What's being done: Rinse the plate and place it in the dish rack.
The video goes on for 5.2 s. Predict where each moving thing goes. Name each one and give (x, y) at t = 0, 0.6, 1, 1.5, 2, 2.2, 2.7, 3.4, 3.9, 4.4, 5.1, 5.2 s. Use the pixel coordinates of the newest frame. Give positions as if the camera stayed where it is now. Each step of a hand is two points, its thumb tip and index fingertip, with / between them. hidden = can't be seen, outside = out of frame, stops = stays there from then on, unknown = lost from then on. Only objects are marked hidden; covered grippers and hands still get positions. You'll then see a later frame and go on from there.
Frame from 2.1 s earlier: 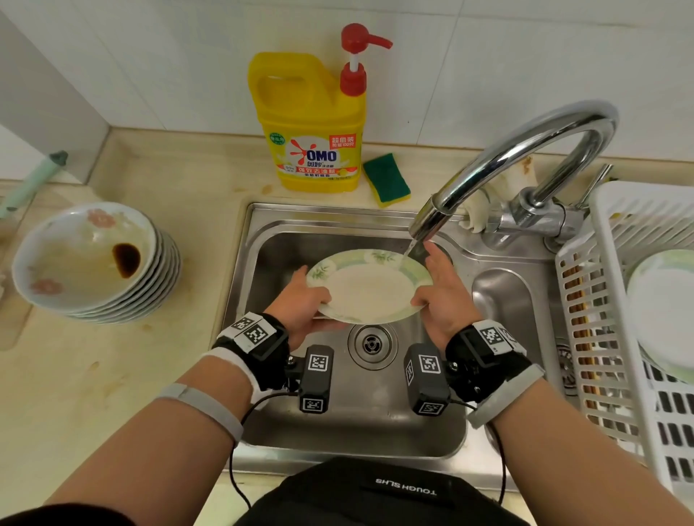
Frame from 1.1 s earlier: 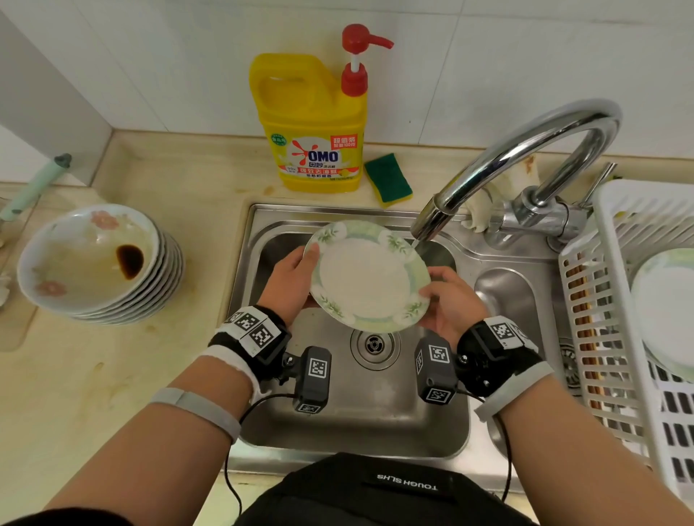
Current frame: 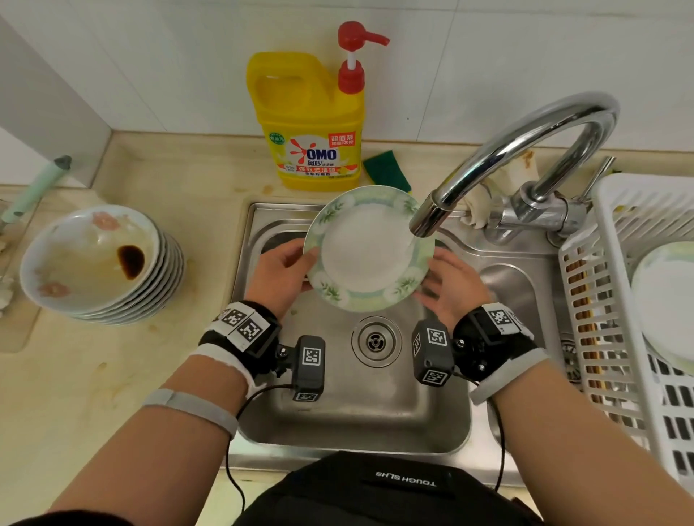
white plate with green floral rim: (369, 248) (390, 275) (376, 250) (341, 260) (320, 255) (325, 251) (370, 264) (417, 300) (545, 307) outside outside outside
left hand: (315, 250)/(324, 241) (338, 287)/(348, 290) (331, 279)/(331, 260) (292, 272)/(292, 249) (240, 276)/(248, 245) (231, 276)/(244, 241) (269, 282)/(281, 243) (319, 292)/(345, 256) (433, 311)/(468, 274) (647, 325)/(640, 280) (654, 351)/(640, 285) (656, 351)/(638, 284)
right hand: (425, 266)/(418, 254) (446, 249)/(442, 257) (436, 243)/(421, 233) (396, 278)/(388, 266) (387, 263)/(381, 259) (402, 258)/(394, 260) (455, 278)/(441, 279) (490, 314)/(484, 315) (609, 317)/(590, 306) outside outside outside

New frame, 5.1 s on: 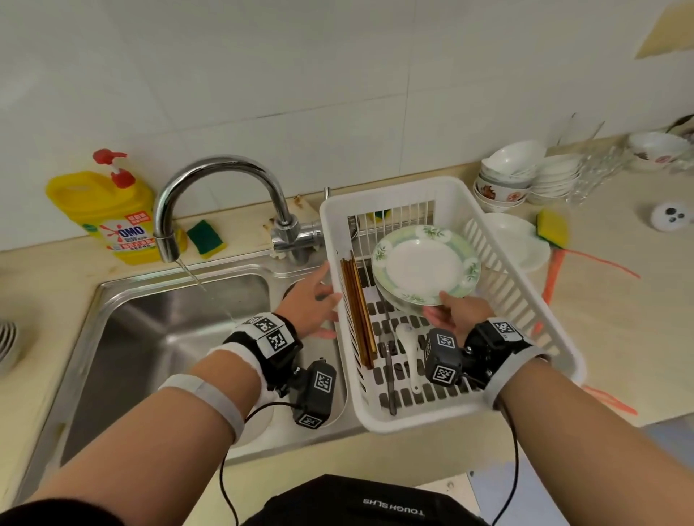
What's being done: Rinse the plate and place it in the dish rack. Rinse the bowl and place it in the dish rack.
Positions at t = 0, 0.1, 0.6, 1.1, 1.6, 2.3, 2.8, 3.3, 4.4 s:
white bowl with pink flowers: outside outside outside outside outside outside outside outside (116, 303)
left hand: (340, 297)/(330, 257) (341, 296)/(329, 257) (340, 297)/(330, 260) (340, 297)/(330, 260) (323, 296)/(328, 281) outside outside outside (47, 315)/(44, 295)
right hand: (438, 295)/(437, 296) (434, 297)/(432, 297) (442, 315)/(441, 308) (450, 319)/(441, 314) (397, 265)/(394, 267) (50, 355)/(53, 351) outside/(1, 326) (24, 345)/(26, 340) (204, 316)/(202, 319)

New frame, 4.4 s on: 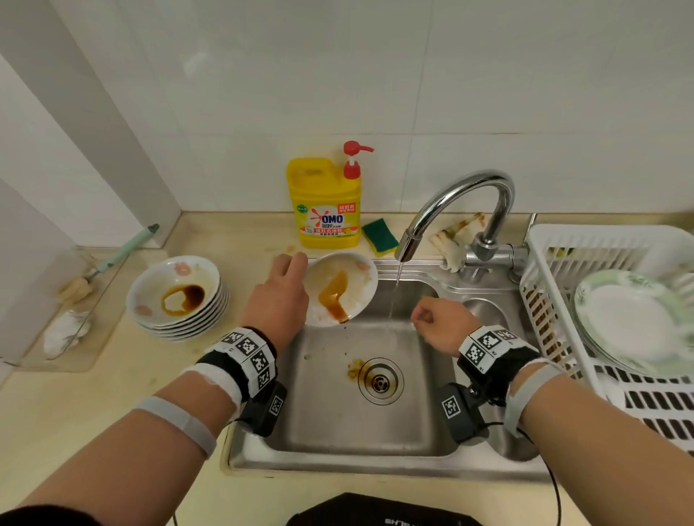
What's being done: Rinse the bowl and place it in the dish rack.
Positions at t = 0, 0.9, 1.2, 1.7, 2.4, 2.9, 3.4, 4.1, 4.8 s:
white bowl with pink flowers: (337, 289) (362, 282) (362, 279) (359, 277) (362, 277) (360, 279) stops
left hand: (297, 289)/(302, 271) (334, 276)/(333, 267) (334, 272)/(332, 264) (333, 264)/(333, 258) (345, 292)/(342, 281) (332, 289)/(333, 277) (335, 289)/(334, 276) (345, 297)/(348, 288) (349, 306)/(344, 288)
right hand: (419, 320)/(413, 323) (387, 282)/(387, 298) (388, 298)/(384, 291) (387, 285)/(384, 287) (383, 297)/(380, 285) (389, 272)/(387, 290) (389, 273)/(388, 289) (390, 277)/(383, 275) (390, 281)/(388, 287)

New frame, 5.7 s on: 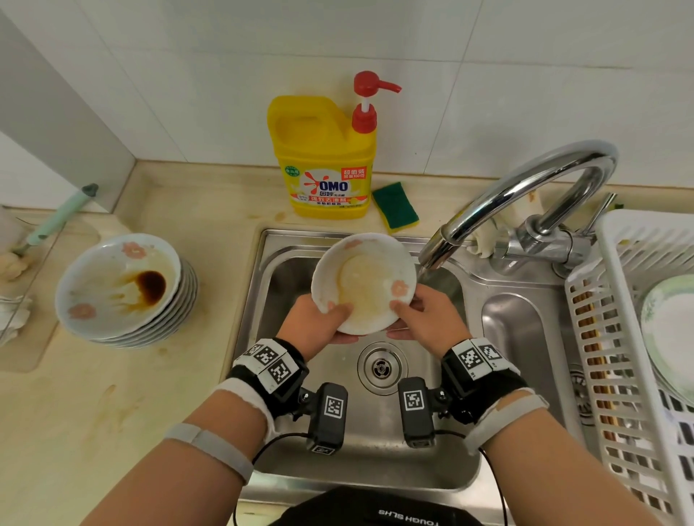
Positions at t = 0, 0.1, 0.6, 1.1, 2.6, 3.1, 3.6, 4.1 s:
white bowl with pink flowers: (364, 283) (367, 288) (368, 286) (372, 287) (377, 293) (379, 282) (378, 284) (379, 288)
left hand: (350, 307)/(346, 298) (349, 310)/(345, 299) (348, 308)/(341, 297) (351, 305)/(345, 294) (346, 299)/(346, 303) (358, 300)/(359, 305) (349, 300)/(349, 302) (345, 296)/(346, 301)
right hand: (393, 298)/(390, 291) (397, 288)/(397, 284) (394, 297)/(395, 278) (404, 296)/(398, 288) (414, 278)/(408, 292) (405, 296)/(401, 277) (411, 288)/(404, 292) (410, 288)/(405, 295)

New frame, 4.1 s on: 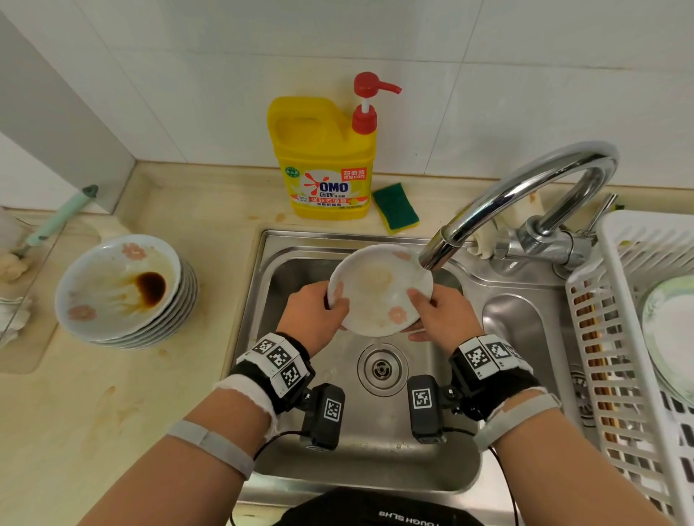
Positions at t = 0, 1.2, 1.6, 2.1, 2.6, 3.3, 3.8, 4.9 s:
left hand: (345, 297)/(346, 302) (350, 309)/(355, 304) (347, 300)/(351, 301) (344, 298)/(346, 302) (361, 305)/(362, 302) (349, 302)/(349, 297) (357, 307)/(355, 299) (346, 286)/(342, 296)
right hand: (410, 289)/(405, 296) (416, 277)/(409, 299) (413, 280)/(409, 292) (414, 279)/(410, 296) (402, 300)/(398, 297) (409, 294)/(404, 288) (406, 299)/(400, 292) (405, 276)/(410, 309)

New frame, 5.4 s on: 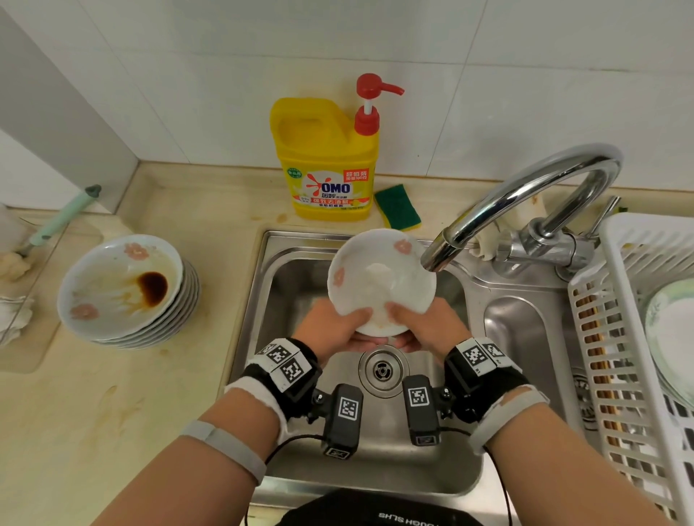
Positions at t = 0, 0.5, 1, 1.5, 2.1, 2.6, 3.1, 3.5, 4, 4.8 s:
white bowl with pink flowers: (382, 282) (387, 288) (385, 293) (385, 284) (381, 287) (373, 295) (369, 292) (386, 291) (391, 293) (398, 297)
left hand: (371, 311)/(369, 306) (358, 310)/(362, 306) (354, 310)/(357, 309) (361, 304)/(357, 308) (352, 303)/(351, 299) (338, 294)/(340, 292) (340, 303)/(341, 286) (353, 304)/(346, 280) (361, 300)/(358, 285) (372, 302)/(365, 292)
right hand: (387, 305)/(390, 312) (401, 287)/(407, 312) (399, 299)/(403, 306) (401, 295)/(400, 307) (400, 293)/(404, 320) (410, 298)/(418, 306) (407, 290)/(395, 293) (423, 287)/(415, 275) (403, 293)/(414, 279) (419, 275)/(425, 274)

